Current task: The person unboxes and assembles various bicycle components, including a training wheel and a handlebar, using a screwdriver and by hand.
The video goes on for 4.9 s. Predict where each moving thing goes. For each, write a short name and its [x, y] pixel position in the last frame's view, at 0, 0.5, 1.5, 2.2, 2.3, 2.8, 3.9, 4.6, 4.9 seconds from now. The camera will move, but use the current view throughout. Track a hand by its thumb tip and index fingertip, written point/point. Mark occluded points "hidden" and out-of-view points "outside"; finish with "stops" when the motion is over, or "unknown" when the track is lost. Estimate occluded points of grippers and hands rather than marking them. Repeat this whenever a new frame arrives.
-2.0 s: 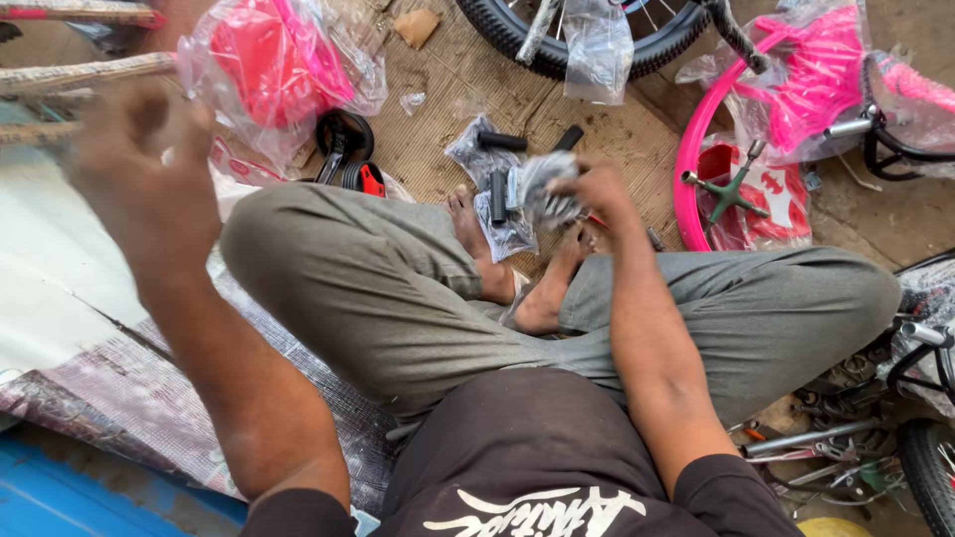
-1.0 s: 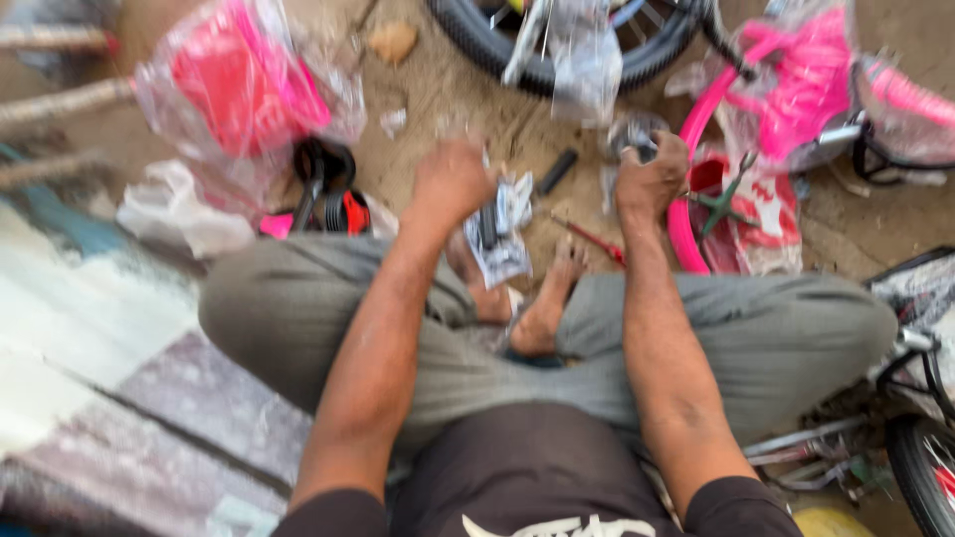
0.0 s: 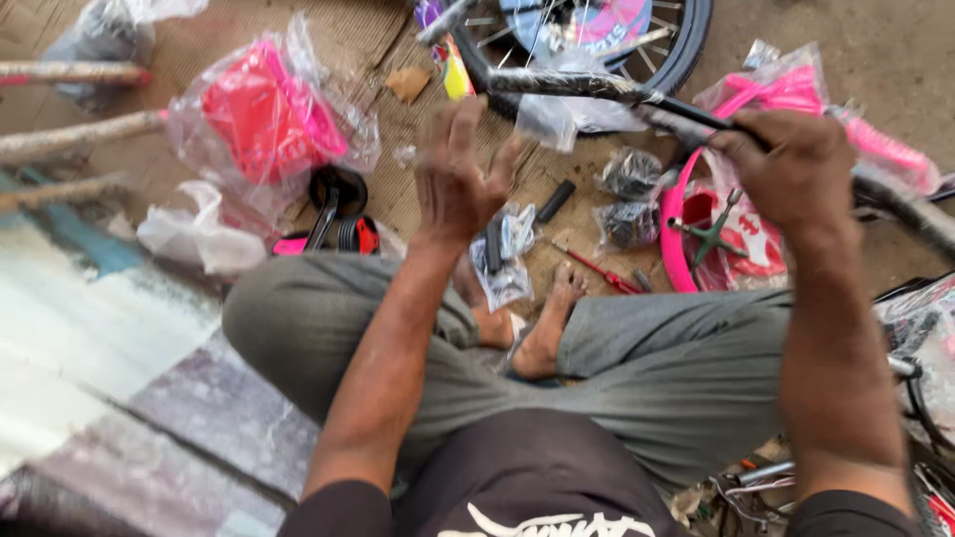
plastic-wrapped handlebar: [701, 127] [561, 211] [514, 216] [535, 263] stops
clear plastic parts bag: hidden hidden hidden [594, 250] [606, 240] [603, 228] [602, 215] [592, 237] [575, 231]
left hand: [524, 143]/[491, 107] [501, 198]/[511, 184] [520, 247]/[517, 214] [561, 236]/[558, 223] [566, 238]/[552, 232] [568, 219]/[547, 225] [456, 172]/[454, 184] [551, 203]/[556, 232] [543, 206]/[548, 225]
right hand: [716, 135]/[725, 123] [555, 240]/[556, 233] [485, 301]/[481, 288] [592, 267]/[586, 221] [601, 267]/[592, 217] [589, 253]/[599, 209] [614, 203]/[629, 207] [637, 218]/[633, 211] [606, 207]/[602, 204]

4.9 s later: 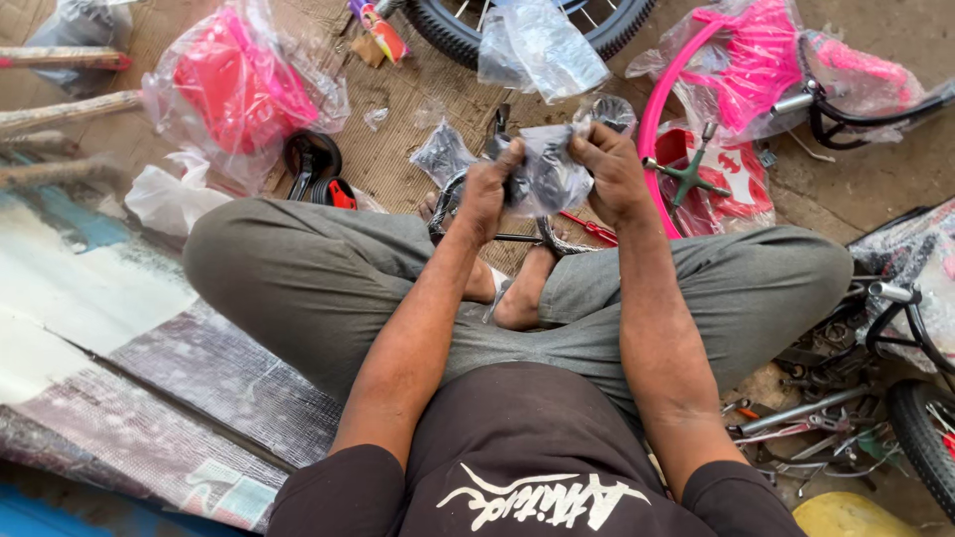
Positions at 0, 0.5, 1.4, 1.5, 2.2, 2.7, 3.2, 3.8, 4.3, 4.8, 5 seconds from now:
clear plastic parts bag: [442, 154] [442, 154] [463, 125] [463, 123] [490, 102] [544, 160] [539, 192] [572, 168] [558, 144] [580, 160] [567, 167]
clear plastic parts bag: [548, 169] [706, 107] [611, 148] [602, 153] [587, 151] hidden hidden hidden hidden hidden hidden
black brake lever: hidden [506, 148] [599, 145] stops
left hand: [514, 143]/[522, 167] [486, 130]/[485, 149] [460, 146]/[444, 148] [461, 142]/[444, 147] [475, 133]/[478, 125] [527, 142]/[516, 122] [520, 167]/[504, 159] [571, 213]/[576, 195] [510, 124]/[516, 139] [562, 162]/[557, 163] [559, 150]/[558, 157]
right hand: [576, 142]/[572, 140] [748, 100]/[749, 99] [616, 120]/[617, 109] [594, 127]/[593, 119] [568, 140]/[577, 124] [533, 181]/[530, 179] [525, 198]/[524, 179] [558, 168]/[573, 163] [592, 135]/[581, 137] [622, 126]/[581, 118] [584, 148]/[573, 137]

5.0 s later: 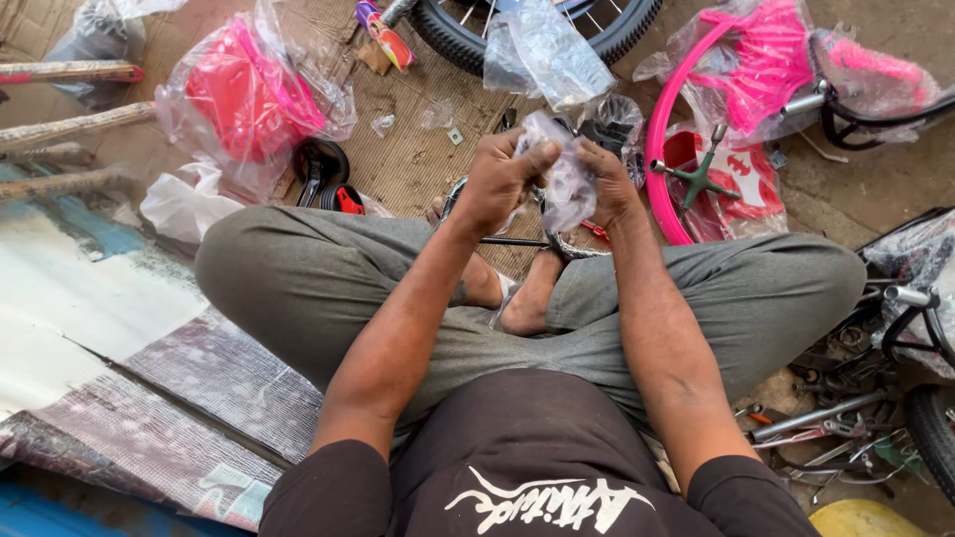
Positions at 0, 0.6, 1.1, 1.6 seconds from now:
clear plastic parts bag: [558, 167] [353, 171] [105, 184] hidden
black brake lever: [581, 112] [585, 116] [528, 172] [569, 170]
left hand: [553, 149]/[552, 157] [380, 188]/[376, 174] [225, 213]/[181, 204] [185, 226]/[155, 211]
right hand: [580, 145]/[568, 134] [607, 109]/[594, 104] [541, 137]/[545, 118] [574, 177]/[588, 170]

